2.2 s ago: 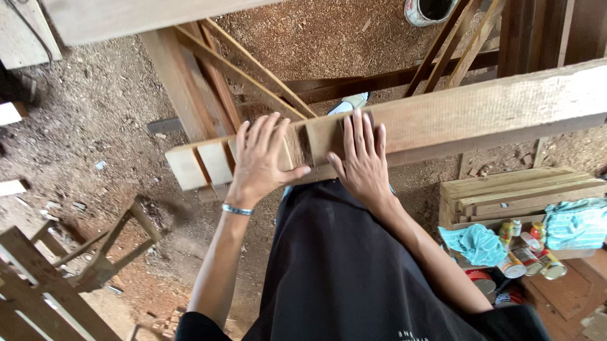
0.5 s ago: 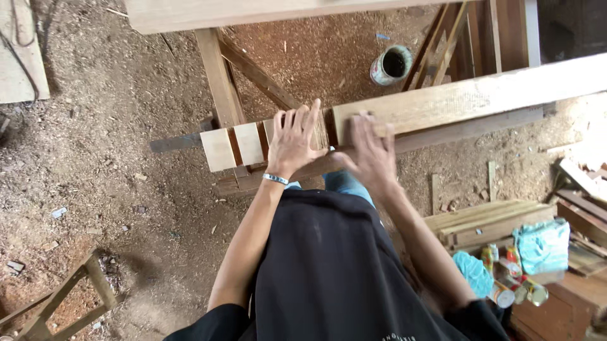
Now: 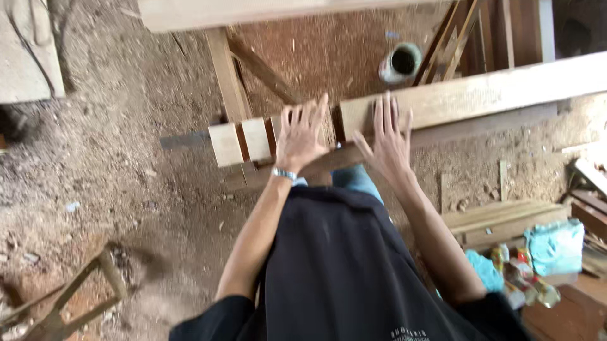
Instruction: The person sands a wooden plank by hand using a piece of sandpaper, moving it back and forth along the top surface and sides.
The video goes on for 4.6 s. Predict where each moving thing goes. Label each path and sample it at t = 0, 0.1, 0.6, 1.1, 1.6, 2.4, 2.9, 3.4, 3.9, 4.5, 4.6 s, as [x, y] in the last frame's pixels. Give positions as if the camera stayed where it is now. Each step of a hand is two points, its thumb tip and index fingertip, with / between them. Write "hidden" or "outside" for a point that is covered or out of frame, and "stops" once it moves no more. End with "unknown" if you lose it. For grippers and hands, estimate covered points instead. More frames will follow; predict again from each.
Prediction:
small dark piece of sandpaper: [383, 111] [376, 101] [365, 114] [362, 114] [367, 122] [352, 116] [352, 125] [356, 126] [359, 128] [370, 123] [375, 112]
left hand: [336, 151]/[323, 95] [338, 151]/[326, 96] [331, 147]/[327, 101] [342, 156]/[325, 102] [337, 151]/[324, 103] [331, 154]/[318, 103] [327, 150]/[317, 105] [331, 149]/[318, 101] [329, 149]/[322, 103] [343, 155]/[334, 106] [334, 140]/[343, 104]
right hand: [354, 135]/[384, 99] [337, 126]/[373, 90] [331, 141]/[361, 101] [330, 151]/[359, 107] [346, 156]/[365, 114] [329, 151]/[347, 112] [332, 159]/[346, 122] [335, 155]/[351, 121] [332, 155]/[353, 121] [343, 156]/[364, 117] [347, 141]/[369, 103]

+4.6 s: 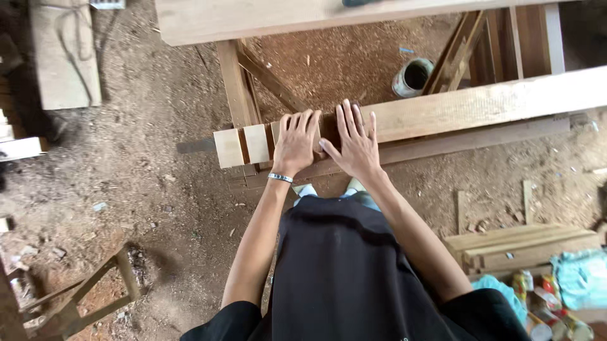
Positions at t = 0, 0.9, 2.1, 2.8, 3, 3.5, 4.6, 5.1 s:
small dark piece of sandpaper: [348, 115] [371, 115] [384, 100] [359, 118] [355, 96] [348, 103] stops
left hand: [313, 142]/[317, 107] [333, 134]/[344, 105] [348, 139]/[331, 89] [332, 148]/[320, 96] [322, 131]/[322, 90] [317, 134]/[321, 99] [318, 133]/[314, 89] [324, 132]/[316, 87]
right hand: [321, 142]/[343, 106] [346, 144]/[362, 107] [365, 142]/[375, 98] [328, 159]/[351, 110] [320, 132]/[347, 90] [313, 134]/[341, 94] [318, 135]/[345, 94] [321, 137]/[345, 96]

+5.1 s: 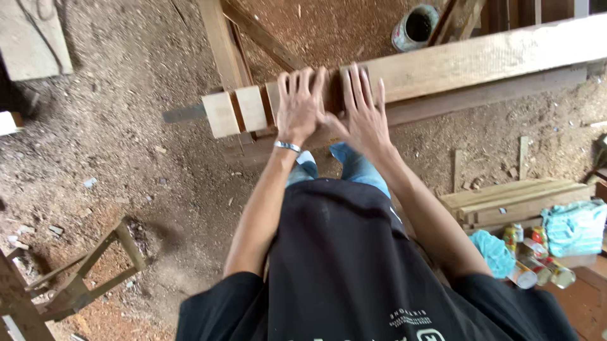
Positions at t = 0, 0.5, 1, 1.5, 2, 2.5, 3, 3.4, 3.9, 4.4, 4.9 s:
small dark piece of sandpaper: [356, 78] [350, 70] [349, 68] [348, 69] [355, 91] [354, 88] [355, 97] [352, 98] [351, 94] [364, 85] [381, 70]
left hand: [329, 113]/[321, 64] [316, 101]/[319, 68] [310, 97]/[319, 68] [307, 99]/[319, 69] [328, 125]/[315, 74] [319, 107]/[319, 72] [336, 127]/[314, 81] [326, 127]/[315, 79] [327, 125]/[311, 76] [334, 124]/[309, 75] [327, 126]/[307, 74]
right hand: [326, 119]/[351, 74] [320, 101]/[345, 60] [320, 101]/[344, 60] [320, 101]/[343, 60] [328, 127]/[349, 87] [331, 115]/[351, 79] [341, 114]/[350, 86] [325, 128]/[348, 88] [332, 122]/[348, 80] [336, 115]/[358, 74] [348, 95]/[375, 56]

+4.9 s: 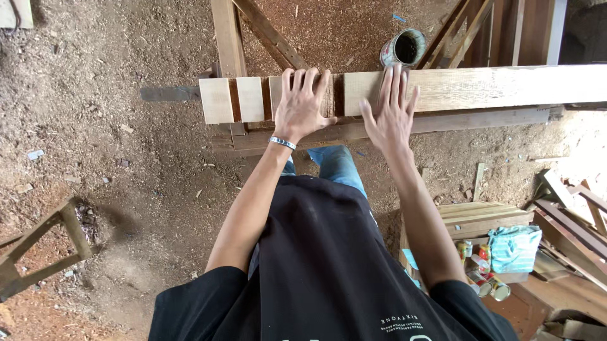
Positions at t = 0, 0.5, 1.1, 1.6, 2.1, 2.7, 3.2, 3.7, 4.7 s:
small dark piece of sandpaper: [395, 81] [407, 80] [354, 80] [345, 97] [344, 101] [345, 86] [357, 73] [368, 71] [351, 88]
left hand: [334, 125]/[325, 70] [329, 125]/[324, 72] [330, 114]/[326, 69] [316, 119]/[316, 75] [315, 115]/[316, 72] [304, 99]/[314, 70] [302, 97]/[314, 65] [327, 120]/[310, 67] [320, 120]/[312, 68]
right hand: [360, 98]/[390, 67] [368, 98]/[402, 67] [324, 112]/[349, 74] [315, 129]/[340, 92] [316, 131]/[340, 94] [314, 111]/[341, 78] [320, 98]/[354, 65] [338, 86]/[370, 59] [315, 112]/[347, 74]

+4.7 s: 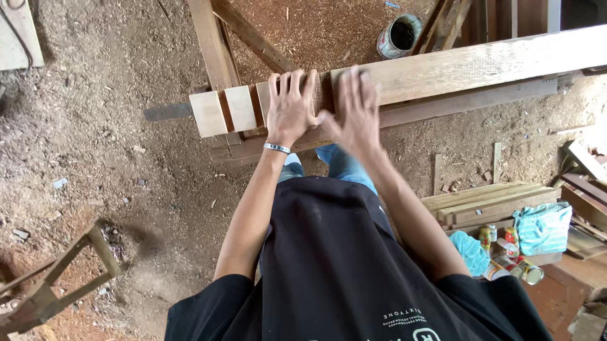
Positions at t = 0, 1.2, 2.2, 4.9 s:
small dark piece of sandpaper: [354, 82] [350, 89] [419, 76] [409, 71]
left hand: [326, 118]/[312, 67] [327, 122]/[307, 69] [375, 109]/[370, 59] [430, 96]/[409, 64]
right hand: [320, 111]/[347, 69] [327, 117]/[347, 80] [396, 111]/[411, 72] unknown

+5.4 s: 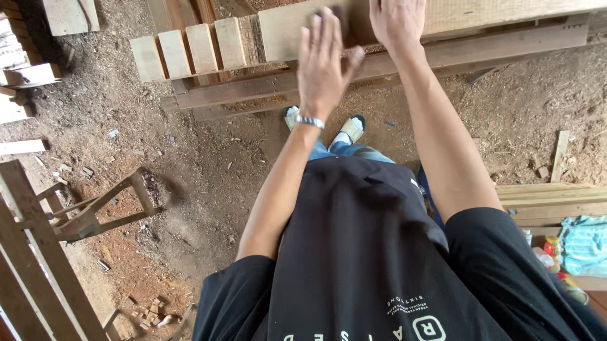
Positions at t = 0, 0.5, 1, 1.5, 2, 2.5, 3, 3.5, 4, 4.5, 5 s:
small dark piece of sandpaper: [329, 23] [298, 25] [291, 33] [270, 39] [259, 56] [283, 57] [277, 65] [279, 51] [262, 50] [287, 39] [289, 24]
left hand: [361, 49]/[333, 14] [329, 47]/[303, 15] [319, 57]/[294, 22] [296, 55]/[267, 28] [288, 62]/[255, 46] [301, 63]/[285, 43] [304, 86]/[284, 58] [298, 71]/[283, 44] [278, 60]/[267, 39] [303, 50]/[295, 34] [303, 40]/[300, 22]

